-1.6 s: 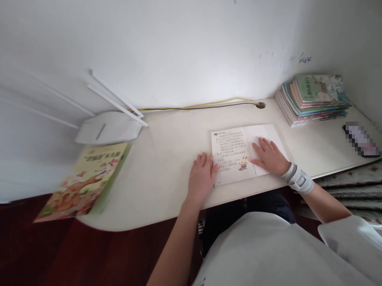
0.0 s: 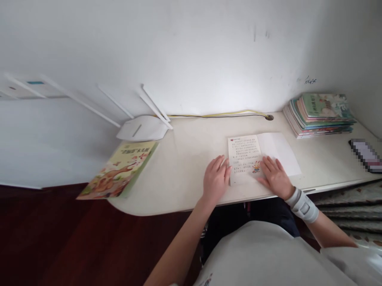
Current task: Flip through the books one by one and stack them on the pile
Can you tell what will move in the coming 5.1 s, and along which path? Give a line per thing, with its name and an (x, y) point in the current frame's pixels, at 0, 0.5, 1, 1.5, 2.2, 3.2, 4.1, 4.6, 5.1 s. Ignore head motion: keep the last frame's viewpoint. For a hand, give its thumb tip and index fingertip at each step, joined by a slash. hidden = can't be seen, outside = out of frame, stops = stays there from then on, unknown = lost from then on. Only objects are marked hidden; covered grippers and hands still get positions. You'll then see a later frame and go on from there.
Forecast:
blue illustrated book: (261, 156) (258, 156) (268, 153) (278, 148) (275, 150) (271, 153) (272, 155) (267, 155) (269, 153)
clear plastic book cover: (261, 158) (261, 158) (261, 158) (270, 151) (253, 155) (240, 158) stops
left hand: (231, 167)/(230, 159) (227, 149)/(236, 153) (247, 149)/(238, 137) (269, 168)/(266, 157) (248, 182)/(239, 161) (247, 180)/(241, 164) (249, 180)/(238, 162) (249, 181)/(240, 163) (248, 183)/(240, 163)
right hand: (257, 177)/(260, 161) (257, 181)/(257, 160) (294, 161)/(297, 148) (284, 170)/(291, 149) (252, 175)/(250, 160) (247, 146)/(247, 130) (247, 152)/(246, 141) (255, 180)/(248, 162) (258, 178)/(255, 170)

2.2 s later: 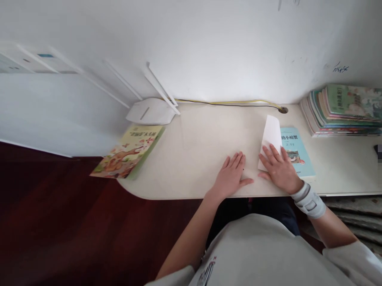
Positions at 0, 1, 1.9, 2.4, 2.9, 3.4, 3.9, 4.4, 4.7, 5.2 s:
blue illustrated book: (286, 149) (281, 151) (282, 153) (277, 154) stops
clear plastic book cover: (263, 153) (248, 154) stops
left hand: (254, 179)/(246, 156) (253, 177)/(248, 160) (255, 178)/(245, 157) (254, 179)/(246, 159) (254, 181)/(246, 158) (251, 178)/(247, 160) (242, 172)/(246, 170) (241, 173)/(246, 171) (247, 174)/(247, 161) (251, 179)/(248, 160)
right hand: (259, 173)/(258, 156) (255, 140)/(258, 123) (255, 147)/(255, 135) (261, 179)/(256, 159) (265, 177)/(262, 168) (263, 180)/(257, 170) (263, 182)/(257, 169) (258, 180)/(256, 165) (261, 158)/(258, 146) (258, 148)/(256, 134)

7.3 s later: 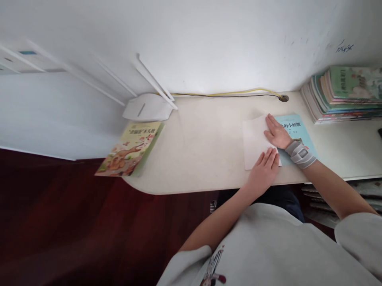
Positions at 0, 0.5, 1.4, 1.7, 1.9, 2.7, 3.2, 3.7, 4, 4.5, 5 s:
blue illustrated book: (279, 141) (278, 141) (277, 141) (277, 142) (277, 142) (277, 150) (290, 156) (266, 152) (264, 153) (269, 153) (270, 151)
clear plastic book cover: (263, 143) (261, 144) (260, 144) (259, 144) (259, 145) (258, 152) (291, 152) (273, 146) (275, 147) (274, 151) (275, 155)
left hand: (274, 166)/(278, 156) (274, 167)/(278, 157) (273, 166)/(276, 156) (269, 168)/(272, 158) (270, 170)/(276, 161) (240, 148)/(248, 135) (288, 144)/(275, 120) (256, 153)/(252, 146) (255, 153)/(252, 147) (259, 157)/(255, 151) (259, 160)/(257, 154)
right hand: (265, 132)/(265, 117) (262, 136)/(262, 120) (263, 136)/(263, 120) (262, 137)/(262, 122) (259, 139)/(260, 124) (277, 183)/(274, 145) (301, 168)/(294, 162) (327, 143)/(304, 121) (323, 148)/(307, 148) (277, 143)/(263, 146) (268, 148)/(261, 150)

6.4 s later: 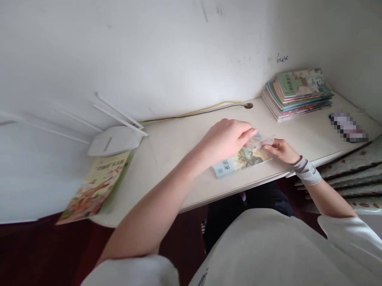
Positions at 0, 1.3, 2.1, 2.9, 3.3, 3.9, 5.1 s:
blue illustrated book: (242, 159) (242, 159) (239, 152) (241, 152) (241, 152) (240, 154) (236, 152)
clear plastic book cover: (249, 151) (252, 150) (236, 150) (237, 148) (237, 149) (234, 152) (230, 150)
left hand: (255, 135)/(251, 146) (259, 135)/(257, 140) (242, 157)/(235, 142) (212, 137)/(213, 139) (210, 140)/(211, 136) (241, 150)/(233, 140) (213, 144)/(205, 133)
right hand: (264, 148)/(260, 150) (269, 154)/(270, 156) (246, 145)/(245, 134) (256, 129)/(256, 130) (255, 128)/(254, 127) (240, 136)/(239, 131) (231, 140)/(232, 132)

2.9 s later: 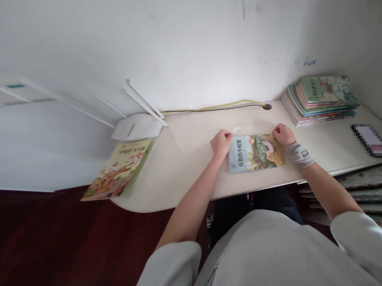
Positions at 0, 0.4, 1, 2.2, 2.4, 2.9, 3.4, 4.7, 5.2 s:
blue illustrated book: (255, 153) (255, 153) (254, 154) (253, 152) (254, 152) (256, 151) (258, 152) (326, 89) (320, 89)
clear plastic book cover: (255, 148) (255, 149) (254, 152) (252, 150) (252, 150) (256, 150) (258, 152) (327, 88) (321, 89)
left hand: (230, 135)/(230, 136) (229, 137)/(229, 133) (258, 151)/(250, 140) (234, 141)/(225, 130) (234, 141)/(233, 141) (232, 139)/(229, 147) (234, 144)/(241, 140) (251, 173)/(252, 163) (252, 173)/(252, 162)
right hand: (274, 131)/(273, 132) (273, 130)/(271, 129) (259, 137)/(257, 132) (251, 140)/(251, 132) (257, 137)/(253, 133) (272, 128)/(275, 135) (278, 135)/(280, 134) (365, 81)/(356, 83) (338, 90)/(338, 94)

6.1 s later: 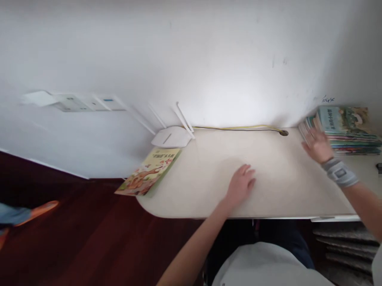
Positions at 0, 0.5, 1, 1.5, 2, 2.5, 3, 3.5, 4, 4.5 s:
yellow illustrated book: (150, 171) (150, 171) (150, 171) (150, 171) (150, 171) (153, 170) (150, 166) (221, 163) (242, 171) (244, 168)
clear plastic book cover: (236, 163) (245, 163) (266, 151) (249, 178) (263, 177) stops
left hand: (253, 179)/(255, 171) (248, 169)/(249, 167) (244, 173)/(247, 170) (213, 190)/(210, 188) (247, 199)/(245, 184) (183, 173)/(174, 168) (160, 171)/(157, 174) (205, 163)/(203, 163) (231, 171)/(230, 164) (234, 178)/(235, 165)
right hand: (303, 143)/(303, 134) (278, 177)/(276, 168) (268, 191)/(284, 175) (276, 196)/(276, 184) (259, 195)/(256, 181) (259, 203)/(255, 185) (259, 201)/(255, 185) (267, 190)/(266, 172) (259, 197)/(257, 181) (260, 194)/(261, 179)

